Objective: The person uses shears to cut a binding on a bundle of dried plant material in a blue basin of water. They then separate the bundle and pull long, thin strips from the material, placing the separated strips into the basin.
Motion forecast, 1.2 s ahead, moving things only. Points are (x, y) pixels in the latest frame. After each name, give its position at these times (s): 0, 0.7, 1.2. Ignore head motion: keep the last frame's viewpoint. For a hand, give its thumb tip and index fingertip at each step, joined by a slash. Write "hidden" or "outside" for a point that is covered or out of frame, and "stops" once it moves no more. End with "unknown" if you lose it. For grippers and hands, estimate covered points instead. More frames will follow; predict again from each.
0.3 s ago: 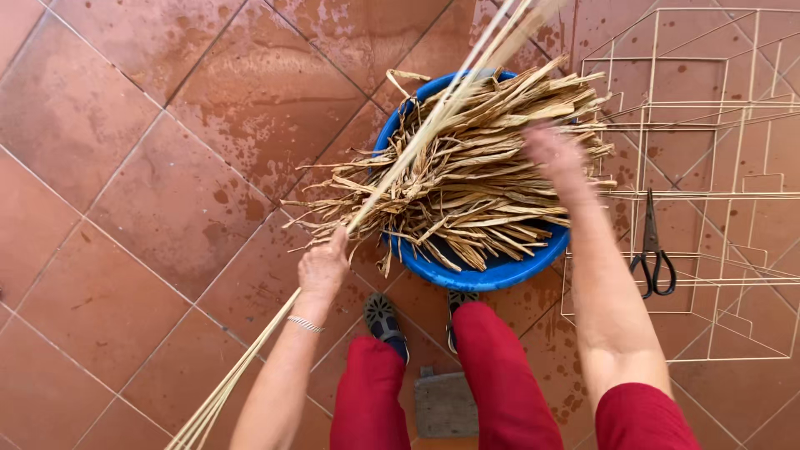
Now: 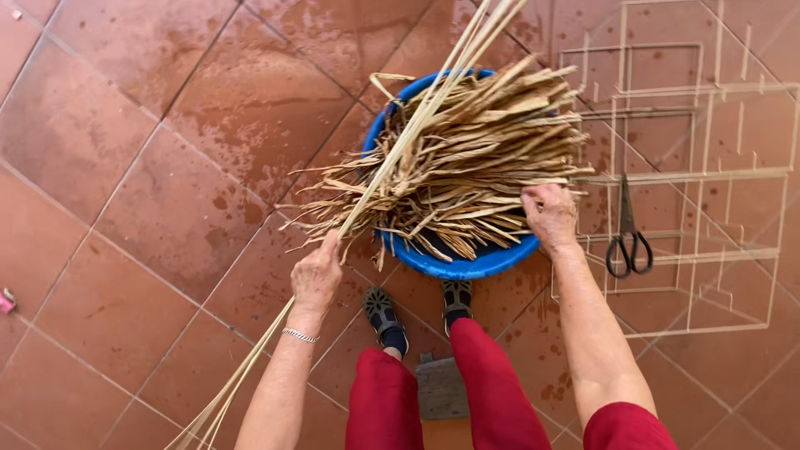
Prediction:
bunch of long pale strips: (354, 217) (364, 224) (375, 231)
black shears: (628, 231) (625, 234) (598, 230)
left hand: (336, 244)/(333, 241) (344, 256)/(345, 235) (346, 278)/(353, 254)
right hand: (523, 195)/(526, 189) (607, 265)/(631, 244) (576, 251)/(609, 237)

